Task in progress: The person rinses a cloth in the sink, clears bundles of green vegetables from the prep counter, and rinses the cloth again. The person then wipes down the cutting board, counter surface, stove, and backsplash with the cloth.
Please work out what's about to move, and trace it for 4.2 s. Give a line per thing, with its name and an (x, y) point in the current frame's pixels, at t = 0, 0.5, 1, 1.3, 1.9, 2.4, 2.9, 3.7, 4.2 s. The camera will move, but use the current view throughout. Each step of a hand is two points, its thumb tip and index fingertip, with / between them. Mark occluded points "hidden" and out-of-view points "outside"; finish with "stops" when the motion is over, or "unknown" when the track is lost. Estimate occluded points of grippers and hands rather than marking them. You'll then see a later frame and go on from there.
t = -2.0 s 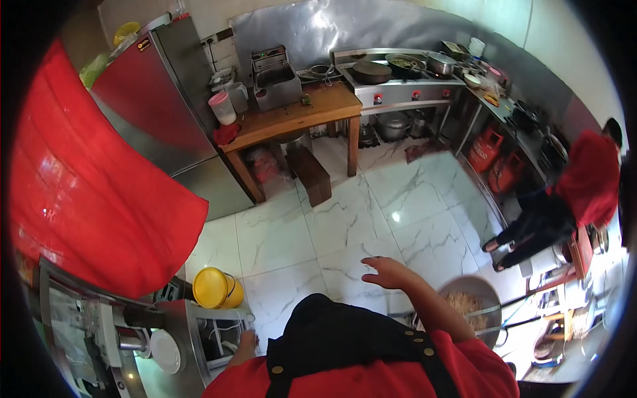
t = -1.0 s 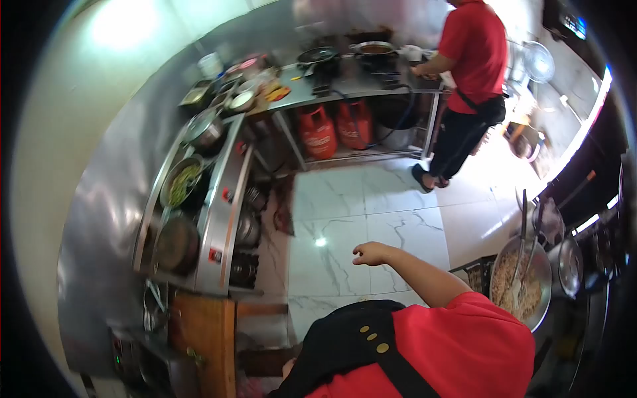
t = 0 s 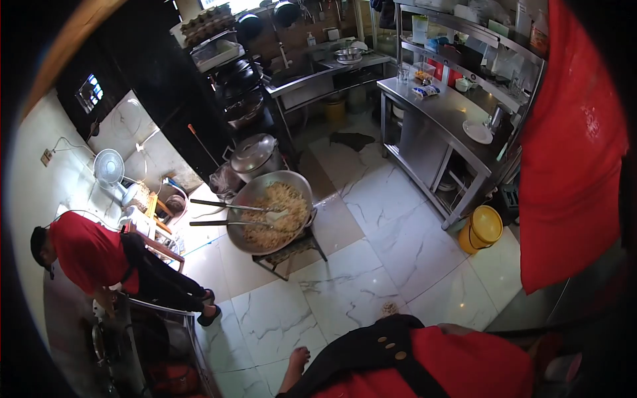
blue cleaning cloth: hidden hidden hidden hidden (330, 44) (334, 53) (316, 44) (313, 51) (295, 47)
left hand: (305, 351)/(306, 350) (314, 293)/(317, 294) (340, 154)/(338, 159) (321, 152)/(319, 157) (301, 112)/(304, 114) (291, 78)/(292, 80) (291, 70)/(292, 73) (295, 68)/(296, 70) (294, 58)/(298, 58)
right hand: (429, 334)/(431, 336) (424, 226)/(425, 227) (425, 191)/(427, 193) (400, 158)/(402, 160) (320, 62)/(320, 62) (334, 58)/(336, 58) (315, 44)/(317, 42) (314, 54)/(314, 56) (295, 50)/(297, 55)

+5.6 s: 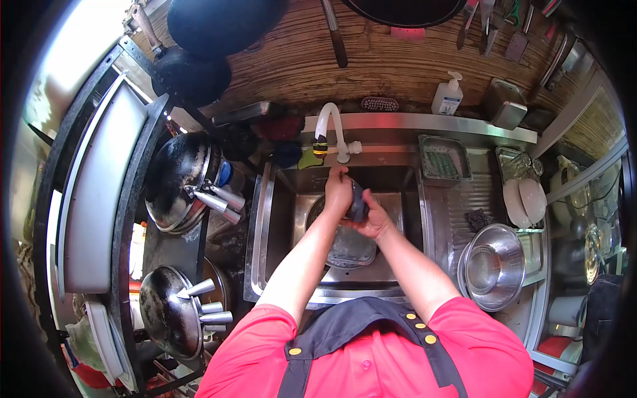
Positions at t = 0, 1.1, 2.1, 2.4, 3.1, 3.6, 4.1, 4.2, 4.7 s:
blue cleaning cloth: (356, 202) (336, 173) (325, 190) (309, 171) (335, 177) (331, 191) (313, 185) (318, 184) (340, 207)
left hand: (343, 170)/(346, 175) (325, 165)/(324, 168) (322, 158)/(319, 164) (308, 151)/(308, 155) (327, 173)/(333, 165) (323, 157)/(323, 150) (314, 189)/(313, 182) (314, 203)/(313, 198) (327, 178)/(337, 178)
right hand: (358, 197)/(344, 197) (345, 179)/(345, 165) (326, 177)/(335, 160) (313, 182)/(312, 168) (332, 141)/(329, 135) (324, 172)/(323, 168) (319, 152)/(319, 149) (327, 146)/(326, 143) (324, 167)/(331, 172)

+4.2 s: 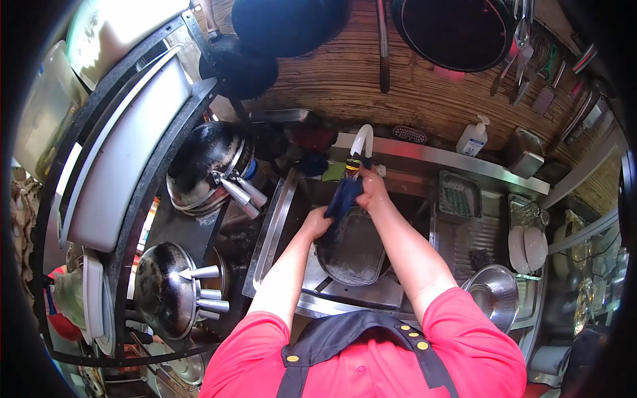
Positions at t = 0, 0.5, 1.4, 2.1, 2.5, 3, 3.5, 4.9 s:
blue cleaning cloth: (343, 197) (359, 221) (360, 211) (353, 218) (364, 204) (354, 207) (353, 221) (352, 222)
left hand: (331, 215)/(331, 210) (349, 194)/(358, 196) (361, 199)/(357, 191) (362, 189)/(356, 195) (379, 202)/(381, 198) (361, 178)/(360, 186) (350, 188)/(356, 189) (352, 193)/(354, 193)
right hand: (357, 163)/(356, 160) (350, 183)/(354, 189) (348, 219)/(345, 212) (338, 228)/(342, 219) (350, 206)/(349, 201) (338, 204)/(341, 193) (358, 183)/(353, 186) (361, 220)/(349, 217)

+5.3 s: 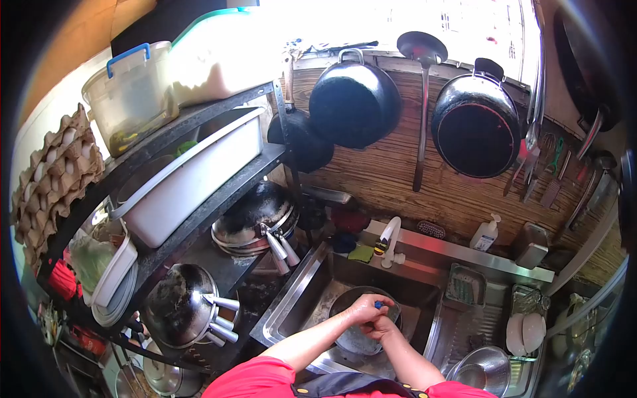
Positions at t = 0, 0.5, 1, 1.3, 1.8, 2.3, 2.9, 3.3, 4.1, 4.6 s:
blue cleaning cloth: (379, 305) (364, 311) (365, 350) outside outside hidden hidden hidden hidden hidden
left hand: (388, 309)/(390, 305) (365, 297)/(368, 309) (366, 333)/(365, 327) outside unknown
right hand: (363, 313)/(366, 312) (356, 333)/(358, 332) (358, 352)/(363, 337) outside outside unknown

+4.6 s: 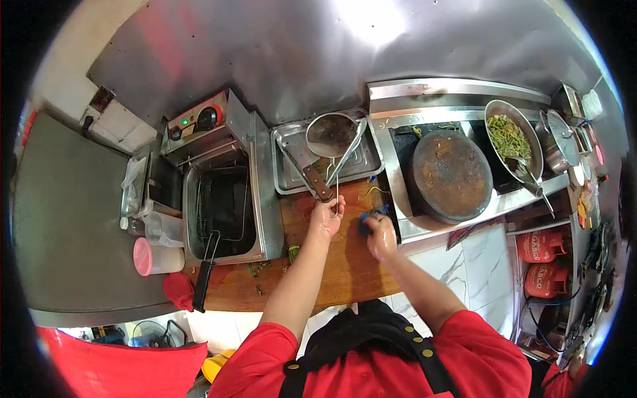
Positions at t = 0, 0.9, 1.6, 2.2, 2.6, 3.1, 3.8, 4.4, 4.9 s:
blue cleaning cloth: (374, 219) hidden (360, 190) (293, 227) (326, 249) (336, 234) (338, 240) (310, 260) (303, 275)
round wire mesh strainer: (331, 135) (332, 129) (324, 130) (327, 129) (329, 130) (330, 130) (334, 136) (336, 148) (336, 148)
metal tongs: (347, 151) (343, 140) (338, 137) (340, 138) (343, 141) (345, 141) (351, 150) (340, 193) (340, 193)
cleaver with wooden handle: (307, 171) (299, 158) (294, 157) (300, 159) (301, 159) (304, 158) (315, 170) (302, 186) (302, 186)
bunch of green vegetable stems: (295, 254) (295, 254) (295, 254) (295, 254) (295, 254) (295, 254) (295, 254) (295, 254) (287, 285)
left hand: (334, 198)/(337, 195) (327, 180)/(331, 174) (329, 173)/(332, 168) (329, 173)/(333, 168) (330, 176)/(334, 171) (328, 176)/(333, 172) (337, 196)/(332, 191) (278, 342)/(276, 335) (271, 312)/(264, 295)
right hand: (375, 228)/(368, 216) (297, 232)/(294, 219) (332, 180)/(339, 168) (294, 222)/(287, 207) (325, 248)/(313, 237) (327, 250)/(317, 240) (346, 247)/(339, 235) (296, 270)/(288, 257) (290, 275)/(286, 261)

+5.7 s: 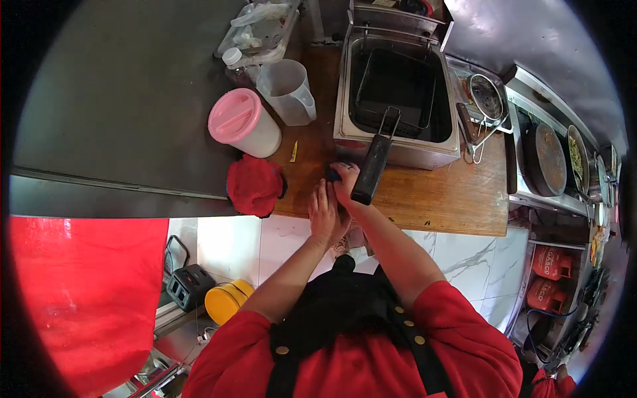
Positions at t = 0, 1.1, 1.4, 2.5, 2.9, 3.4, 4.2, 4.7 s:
blue cleaning cloth: (335, 173) (402, 204) (396, 201) (312, 127) (307, 133) (308, 127) (309, 162) (311, 169)
clear plastic measuring jug: (287, 92) (315, 67) (314, 51) (318, 55) stops
bunch of green vegetable stems: hidden (336, 198) (336, 198) (336, 198) (291, 187) (332, 193) (336, 231) (337, 229)
left hand: (348, 212)/(330, 183) (308, 79)/(309, 75) (304, 60)/(306, 46) (287, 175)/(276, 154) (279, 185)/(271, 174) (313, 195)/(299, 197) (305, 225)/(307, 218) (305, 222)/(313, 219)
right hand: (342, 180)/(339, 164) (381, 210)/(386, 189) (367, 198)/(373, 177) (310, 143)/(308, 133) (310, 149)/(303, 138) (304, 138)/(302, 127) (320, 174)/(309, 165) (315, 186)/(306, 174)

